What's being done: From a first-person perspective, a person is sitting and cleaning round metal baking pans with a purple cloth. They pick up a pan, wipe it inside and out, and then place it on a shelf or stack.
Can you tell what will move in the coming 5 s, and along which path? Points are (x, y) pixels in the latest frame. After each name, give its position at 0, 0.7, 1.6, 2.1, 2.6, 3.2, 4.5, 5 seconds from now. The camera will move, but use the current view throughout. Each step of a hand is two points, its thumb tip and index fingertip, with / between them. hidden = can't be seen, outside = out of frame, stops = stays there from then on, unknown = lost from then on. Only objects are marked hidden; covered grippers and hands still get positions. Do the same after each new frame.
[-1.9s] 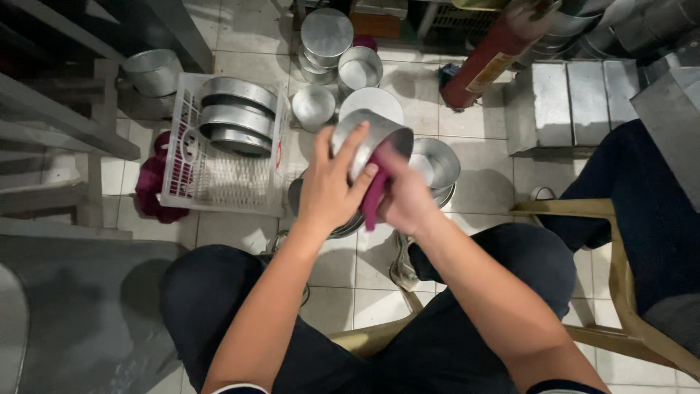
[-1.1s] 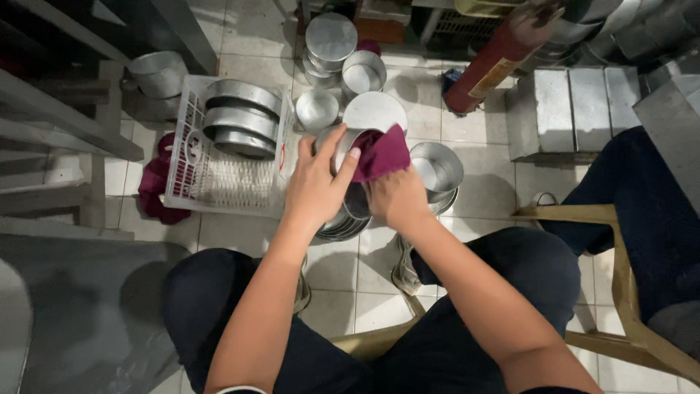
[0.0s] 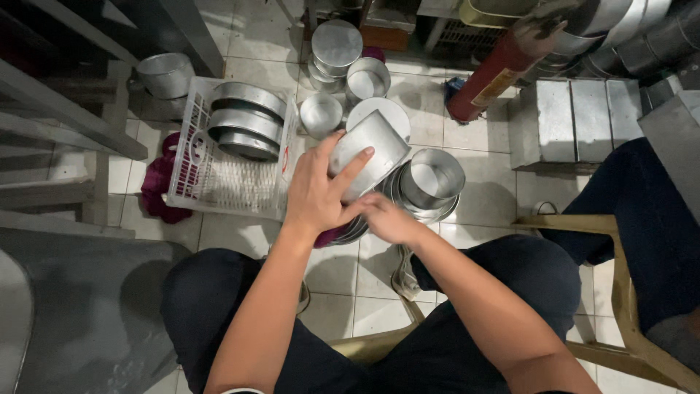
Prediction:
purple cloth: (327, 235) (379, 206) (389, 158) (385, 154) (368, 164) (367, 165) (438, 171) (437, 174)
deep round metal pan: (367, 153) (386, 144) (359, 148) (386, 163) (376, 162) (358, 152) (445, 165) (446, 166)
left hand: (378, 205)/(374, 156) (377, 193)/(360, 143) (327, 151)/(311, 120) (363, 165)/(351, 136) (356, 165)/(344, 134) (317, 135)/(313, 129) (359, 177)/(346, 159) (360, 180)/(347, 161)
right hand: (364, 207)/(355, 218) (390, 165)/(372, 187) (424, 131)/(398, 133) (353, 200)/(350, 207) (351, 208)/(343, 213) (358, 212)/(361, 199) (441, 191)/(445, 182) (439, 192)/(441, 184)

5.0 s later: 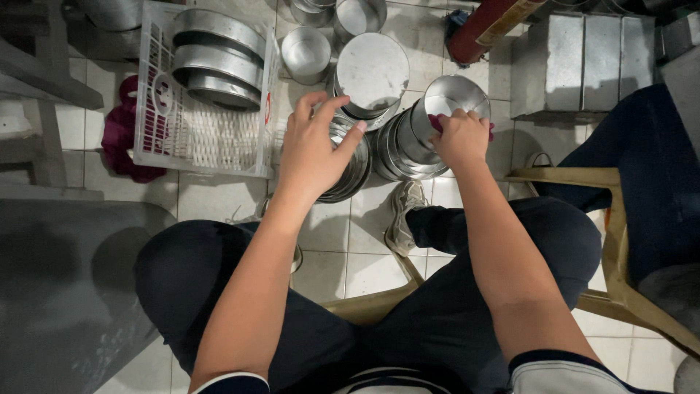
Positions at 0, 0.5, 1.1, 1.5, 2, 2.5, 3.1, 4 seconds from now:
purple cloth: (439, 123) (436, 122) (438, 123) (440, 120) (438, 127) (453, 146) (491, 156) (514, 123)
deep round metal pan: (450, 114) (449, 113) (449, 113) (449, 109) (451, 106) (444, 122) (442, 142) (489, 84)
left hand: (363, 132)/(346, 109) (362, 130)/(345, 107) (360, 130)/(343, 107) (362, 132)/(346, 106) (403, 144)/(385, 121) (419, 136)/(402, 121) (411, 155)/(403, 137) (400, 156)/(394, 137)
right hand: (440, 144)/(443, 134) (433, 143)/(442, 133) (436, 139)/(446, 133) (443, 139)/(450, 130) (453, 141)/(451, 140) (439, 158)/(437, 163) (457, 149)/(484, 115) (542, 106)/(528, 111)

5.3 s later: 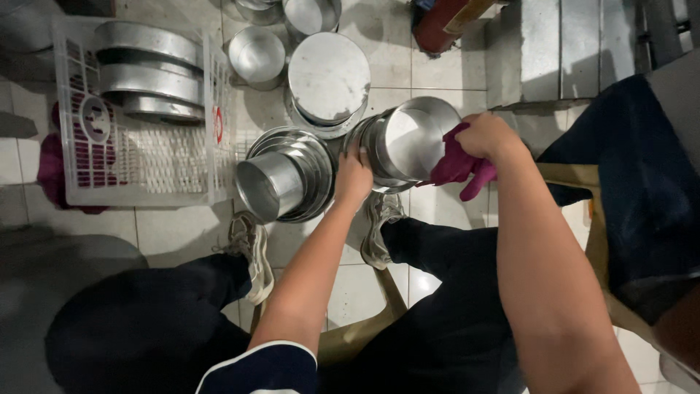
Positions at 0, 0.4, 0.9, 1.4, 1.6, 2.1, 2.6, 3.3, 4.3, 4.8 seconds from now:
purple cloth: (459, 162) (450, 162) (448, 164) (450, 159) (450, 162) (451, 161) (455, 159) (449, 63) (392, 70) (391, 67)
shallow round metal pan: (163, 109) (163, 109) (163, 109) (163, 109) (163, 109) (163, 109) (163, 109) (163, 109) (166, 118) (169, 162)
left hand: (362, 155)/(357, 144) (374, 174)/(366, 153) (372, 173)/(365, 150) (374, 174)/(366, 149) (373, 174)/(367, 150) (375, 174)/(367, 150) (374, 174)/(365, 148) (357, 183)/(354, 169) (167, 106)/(168, 111) (131, 156)/(150, 173)
right hand: (461, 147)/(462, 136) (448, 143)/(455, 130) (448, 143)/(455, 132) (452, 136)/(457, 126) (453, 138)/(458, 128) (451, 137)/(457, 127) (452, 138)/(471, 126) (529, 29)/(506, 9) (428, 29)/(402, 25) (441, 21)/(413, 15)

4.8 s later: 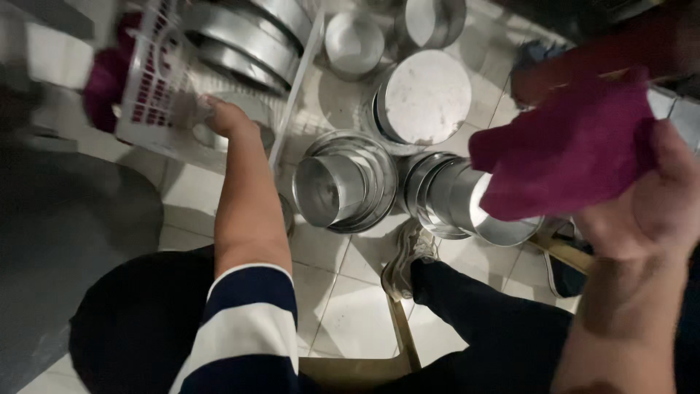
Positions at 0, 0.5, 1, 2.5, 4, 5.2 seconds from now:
purple cloth: (563, 148) (651, 178) (482, 182) (420, 206) (434, 227) (518, 211)
shallow round metal pan: (234, 120) outside (390, 179) (400, 188) (430, 203) (447, 220)
left hand: (203, 104)/(210, 124) outside (414, 232)/(413, 213) (335, 187)/(378, 191) (378, 192)/(390, 235) (419, 221)/(405, 207)
right hand: (662, 133)/(623, 109) outside (461, 234)/(460, 208) (412, 284)/(409, 242) (402, 287)/(421, 243) (518, 200)/(511, 184)

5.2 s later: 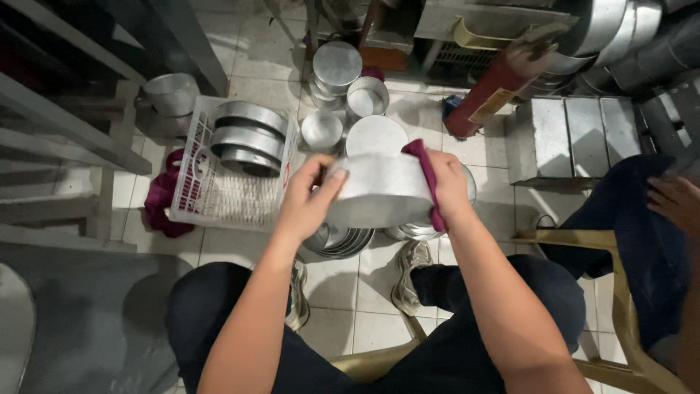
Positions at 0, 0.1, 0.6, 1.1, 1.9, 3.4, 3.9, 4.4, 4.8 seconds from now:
purple cloth: (427, 175) (423, 180) (412, 171) (385, 242) (365, 169) (393, 177) (382, 169) (400, 169) (434, 150)
shallow round metal pan: (380, 190) (380, 195) (371, 194) (365, 176) (347, 152) (390, 193) (371, 188) (345, 158) (353, 167)
left hand: (340, 173)/(336, 174) (347, 174)/(340, 195) (330, 166)/(325, 202) (307, 177)/(332, 169) (321, 167)/(297, 137) (361, 183)/(358, 156) (367, 187)/(356, 152) (324, 157)/(309, 126) (334, 160)/(319, 131)
right hand: (422, 167)/(416, 161) (419, 169)/(418, 177) (407, 174)/(403, 176) (421, 171)/(395, 166) (354, 215)/(365, 195) (363, 220)/(347, 193) (378, 207)/(366, 188) (439, 145)/(402, 146) (480, 125)/(449, 122)

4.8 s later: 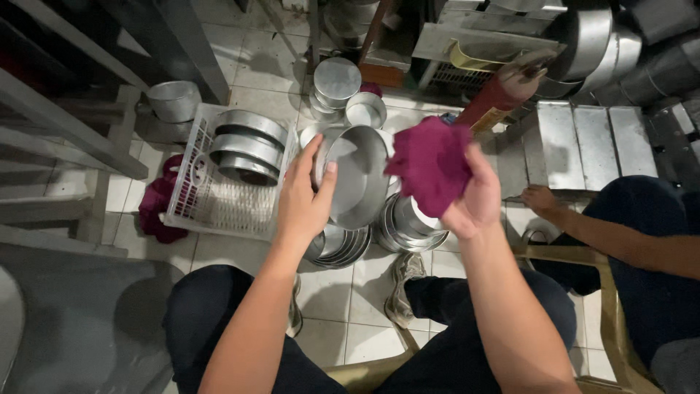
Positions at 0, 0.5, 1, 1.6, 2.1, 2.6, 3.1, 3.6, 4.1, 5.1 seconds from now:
purple cloth: (431, 162) (382, 185) (354, 229) (361, 204) (383, 199) (362, 208) (382, 191) (385, 191) (377, 190) (505, 216)
shallow round metal pan: (353, 176) (377, 217) (361, 182) (362, 166) (365, 176) (376, 184) (372, 212) (383, 213) (379, 210) (449, 155)
left hand: (335, 169)/(321, 140) (359, 174)/(357, 163) (352, 178)/(345, 147) (348, 180)/(337, 144) (352, 177)/(340, 146) (349, 179)/(353, 152) (359, 184)/(363, 166) (365, 187)/(366, 169) (364, 188)/(364, 166) (404, 156)/(382, 122)
right hand: (475, 140)/(445, 136) (384, 221)/(378, 199) (353, 252)/(345, 258) (355, 239)/(350, 228) (406, 169)/(377, 176) (357, 229)/(354, 237) (366, 238)/(365, 212) (355, 229)/(353, 225) (354, 221)/(350, 217) (513, 160)/(507, 143)

